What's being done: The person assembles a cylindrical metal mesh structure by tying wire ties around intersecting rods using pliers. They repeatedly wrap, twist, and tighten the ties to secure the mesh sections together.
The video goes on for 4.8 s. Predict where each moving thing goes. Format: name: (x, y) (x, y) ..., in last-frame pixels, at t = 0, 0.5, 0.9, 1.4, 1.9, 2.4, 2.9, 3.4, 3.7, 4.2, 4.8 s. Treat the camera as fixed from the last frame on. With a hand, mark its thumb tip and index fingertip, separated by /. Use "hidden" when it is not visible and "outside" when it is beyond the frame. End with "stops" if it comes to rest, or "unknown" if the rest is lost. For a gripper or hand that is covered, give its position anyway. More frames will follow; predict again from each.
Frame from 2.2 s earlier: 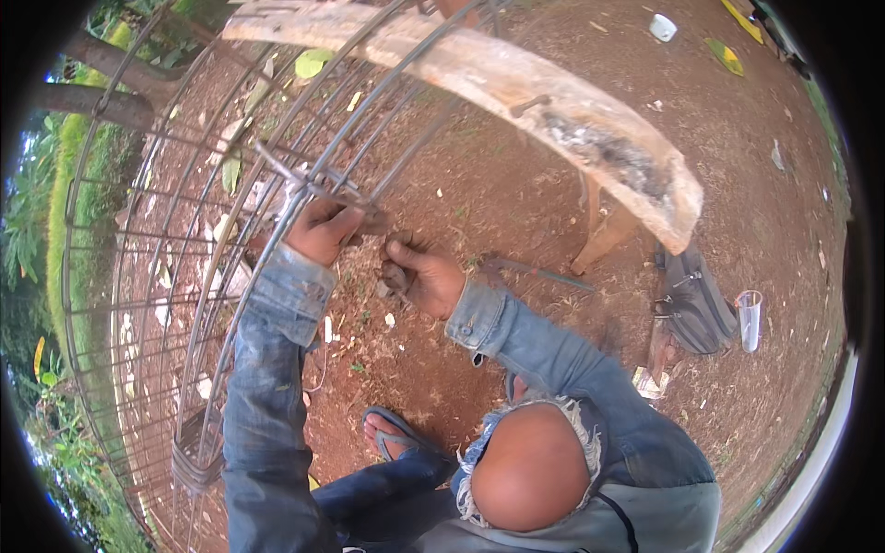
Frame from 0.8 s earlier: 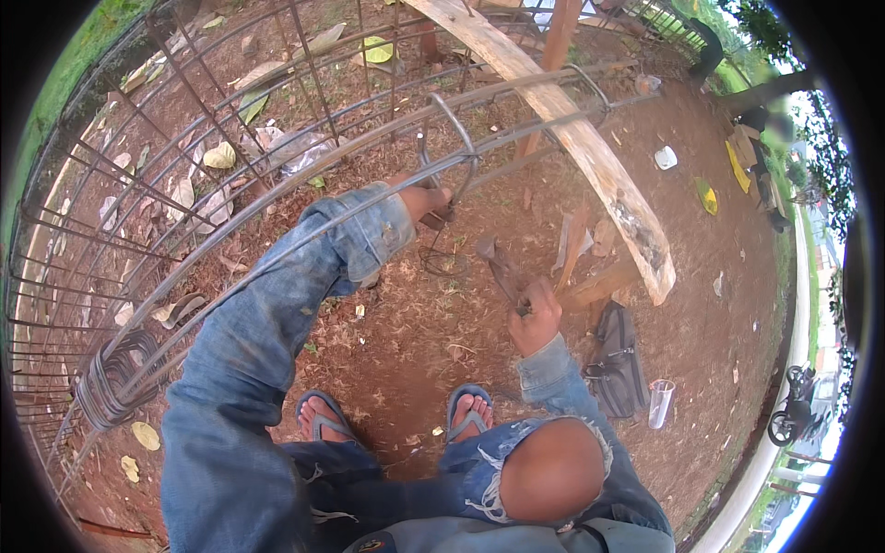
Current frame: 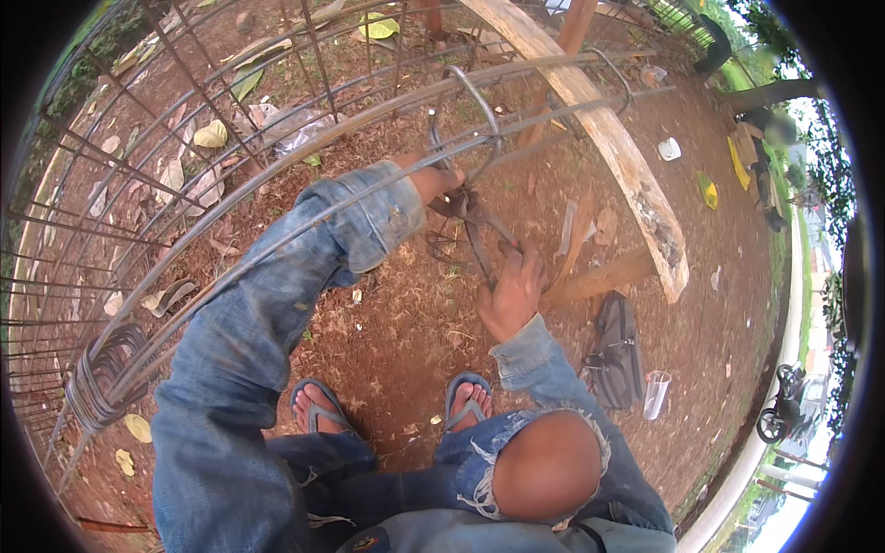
long steel pincer pliers with green handles: (483, 235) (484, 230) (484, 204) (466, 265) (461, 276) (475, 249) (470, 249) (499, 229) (501, 217) (496, 206) (454, 255)
thin dark tie wire: (447, 242) (450, 241) (453, 226) hidden hidden hidden hidden (448, 248) (450, 249) (455, 241) hidden
left hand: (462, 177)/(452, 181) (455, 174)/(449, 185) (446, 166)/(439, 177) (440, 175)/(432, 188) (443, 180)/(439, 189) (454, 177)/(441, 191) (454, 177)/(435, 192) (448, 176)/(438, 189) (447, 180)/(438, 190) (449, 176)/(437, 191) (441, 179)/(433, 189)
right hand: (490, 282)/(508, 246) (501, 265)/(512, 249) (508, 219)/(516, 201) (480, 288)/(456, 296) (466, 341)/(439, 318) (476, 299)/(482, 277) (478, 321)/(489, 286) (552, 257)/(558, 229) (548, 226)/(556, 212) (545, 207)/(551, 197) (453, 307)/(452, 324)

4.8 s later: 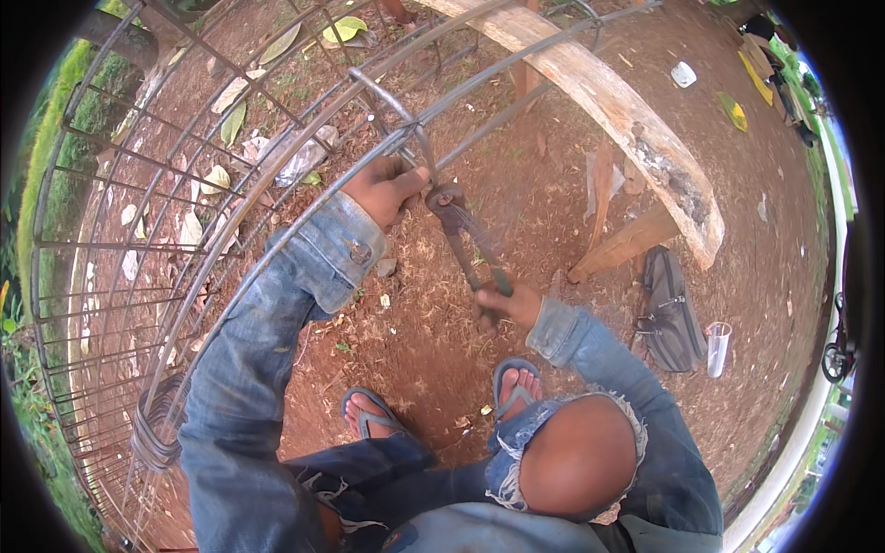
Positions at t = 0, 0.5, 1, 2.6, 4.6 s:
left hand: (421, 173)/(417, 185) (416, 167)/(411, 179) (463, 320)/(436, 271) (505, 228)/(483, 249) (386, 316)/(395, 319)
right hand: (475, 299)/(480, 314) (488, 341)/(499, 292) (494, 308)/(501, 271) (500, 340)/(484, 311) (427, 305)/(407, 277)

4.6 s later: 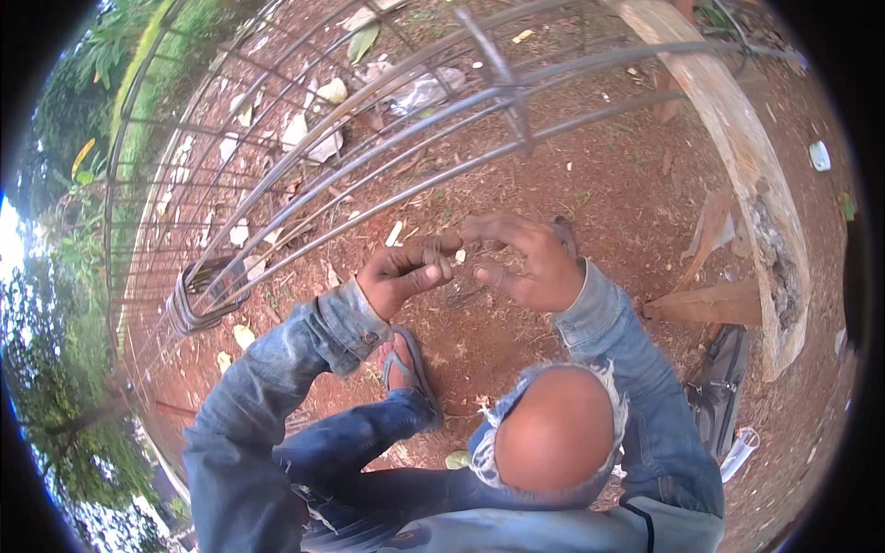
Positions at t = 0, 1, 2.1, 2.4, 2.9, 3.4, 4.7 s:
thin dark tie wire: (463, 281) (356, 388) (349, 418) (364, 359) (336, 331) (364, 357) (352, 321)
left hand: (441, 269)/(450, 275) (361, 377)/(367, 372) (237, 310)/(246, 301) (283, 258)/(293, 253) (264, 239)/(274, 231) (289, 265)/(303, 259) (294, 239)/(308, 235)
right hand: (482, 274)/(473, 240) (412, 429)/(451, 333) (341, 382)/(334, 357) (377, 375)/(376, 363) (356, 366)/(385, 302) (383, 349)/(391, 333) (385, 342)/(394, 303)

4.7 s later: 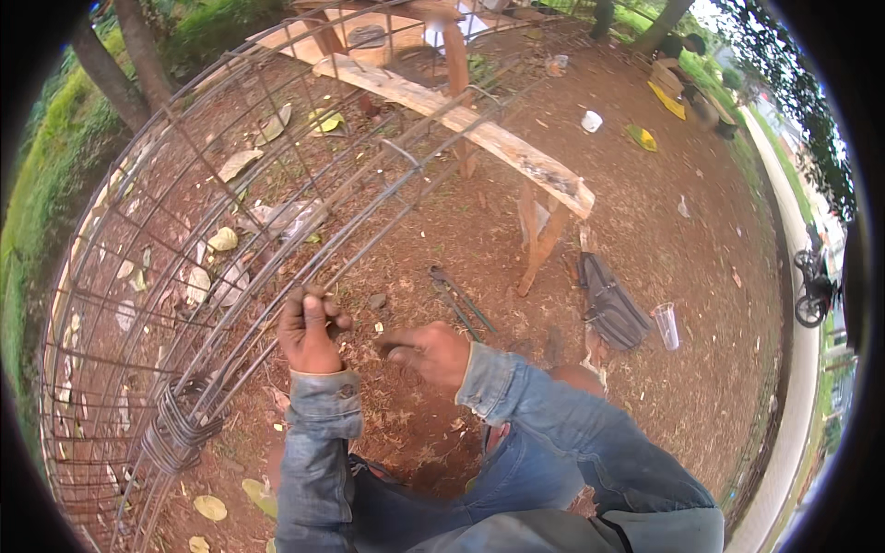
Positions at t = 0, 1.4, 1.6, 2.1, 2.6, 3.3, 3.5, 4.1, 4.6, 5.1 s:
thin dark tie wire: (362, 348) (359, 303) (362, 297) (383, 298) (383, 282) (395, 263) (393, 260) (394, 262) (374, 329) (389, 270)
square steel rebar stirrup: hidden hidden hidden hidden hidden (194, 399) (222, 351) (283, 273) (294, 282) (294, 282)
left hand: (308, 295)/(316, 291) (362, 308)/(373, 303) (359, 301)/(368, 294) (345, 312)/(320, 294) (206, 442)/(167, 389) (212, 417)/(178, 368) (241, 373)/(207, 321) (293, 299)/(259, 247) (285, 205)/(261, 149) (288, 284)/(277, 285)
right hand: (389, 357)/(380, 333) (330, 270)/(346, 161) (338, 249)/(365, 173) (389, 316)/(382, 315) (388, 288)/(381, 293) (398, 272)/(391, 277) (401, 271)/(392, 275) (397, 269)/(389, 273) (377, 335)/(373, 333) (392, 274)/(388, 277)

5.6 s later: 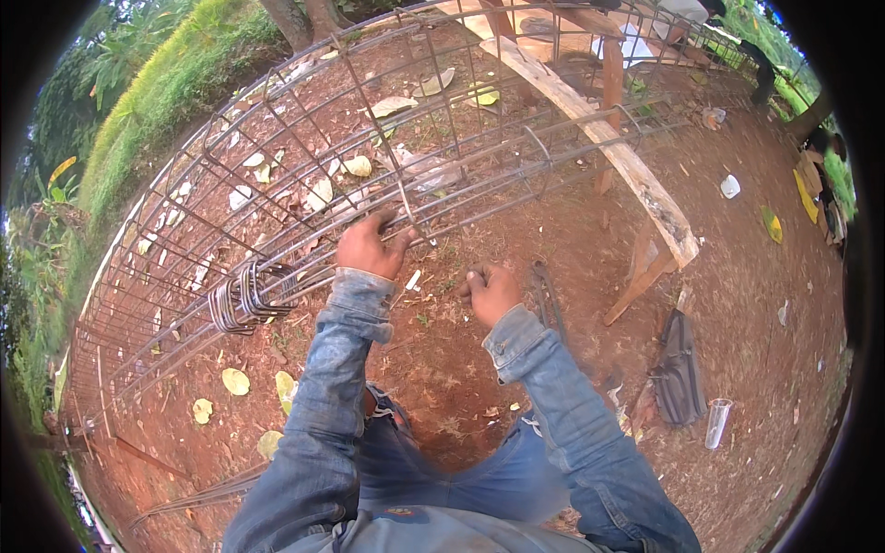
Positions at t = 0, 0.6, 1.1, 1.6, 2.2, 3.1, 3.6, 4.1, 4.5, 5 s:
thin dark tie wire: (467, 272) (433, 226) (425, 223) (424, 226) (422, 227) (441, 214) (421, 221) (416, 222) stops
square steel rebar stirrup: (412, 216) (412, 207) (412, 211) (407, 203) (409, 207) (420, 188) (407, 199) stops
left hand: (402, 229)/(388, 216) (420, 222)/(407, 217) (417, 225)/(405, 211) (417, 225)/(413, 213) (417, 226)/(419, 211) (409, 228)/(428, 203) (391, 211)/(414, 192) (385, 215)/(402, 192) (399, 202)/(399, 192) (397, 226)/(388, 213)
right hand: (468, 273)/(464, 274) (436, 231)/(429, 226) (422, 224)/(419, 222) (422, 236)/(417, 230) (420, 233)/(418, 227) (437, 222)/(434, 215) (417, 230)/(415, 223) stops

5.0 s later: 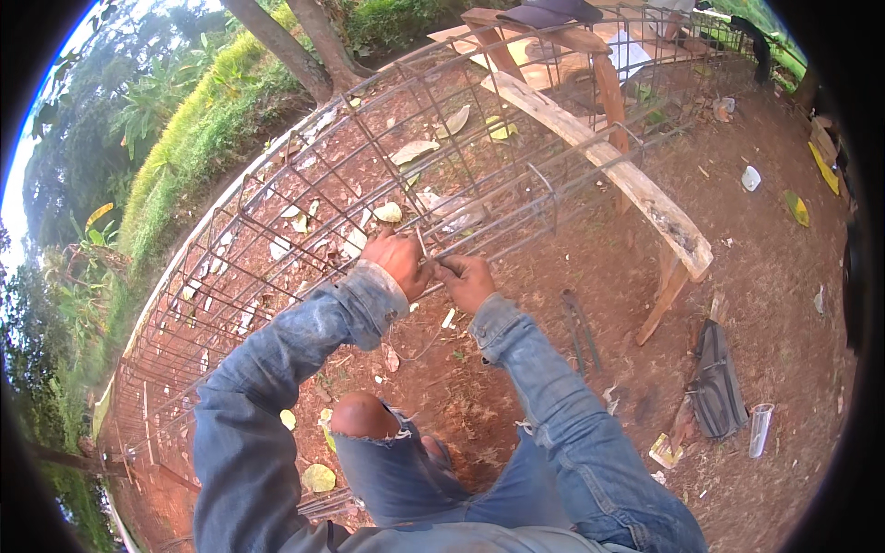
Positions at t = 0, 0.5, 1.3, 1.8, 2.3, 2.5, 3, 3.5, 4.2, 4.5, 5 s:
thin dark tie wire: (436, 263) (430, 266) (461, 282) (459, 280) (458, 247) (457, 247) (457, 249) (467, 261) (459, 276) (452, 271) (440, 290)
square steel rebar stirrup: (422, 249) (421, 251) (438, 251) (446, 247) (444, 245) (440, 247) (439, 246) (439, 245) (436, 251) (430, 252) (429, 254)
left hand: (418, 272)/(409, 261) (416, 266)/(416, 256) (443, 267)/(440, 264) (452, 264)/(451, 262) (449, 267)/(447, 264) (453, 277)/(445, 264) (458, 272)/(445, 269) (453, 281)/(443, 269) (441, 273)/(436, 260) (432, 276)/(428, 258) (432, 258)/(415, 226)
right hand: (434, 272)/(433, 264) (432, 273)/(431, 264) (476, 290)/(476, 280) (457, 293)/(460, 286) (458, 243)/(464, 236) (461, 244)/(469, 239) (462, 243)/(473, 238) (473, 254)/(481, 262) (465, 268)/(471, 278) (459, 266)/(465, 277) (444, 287)/(443, 300)

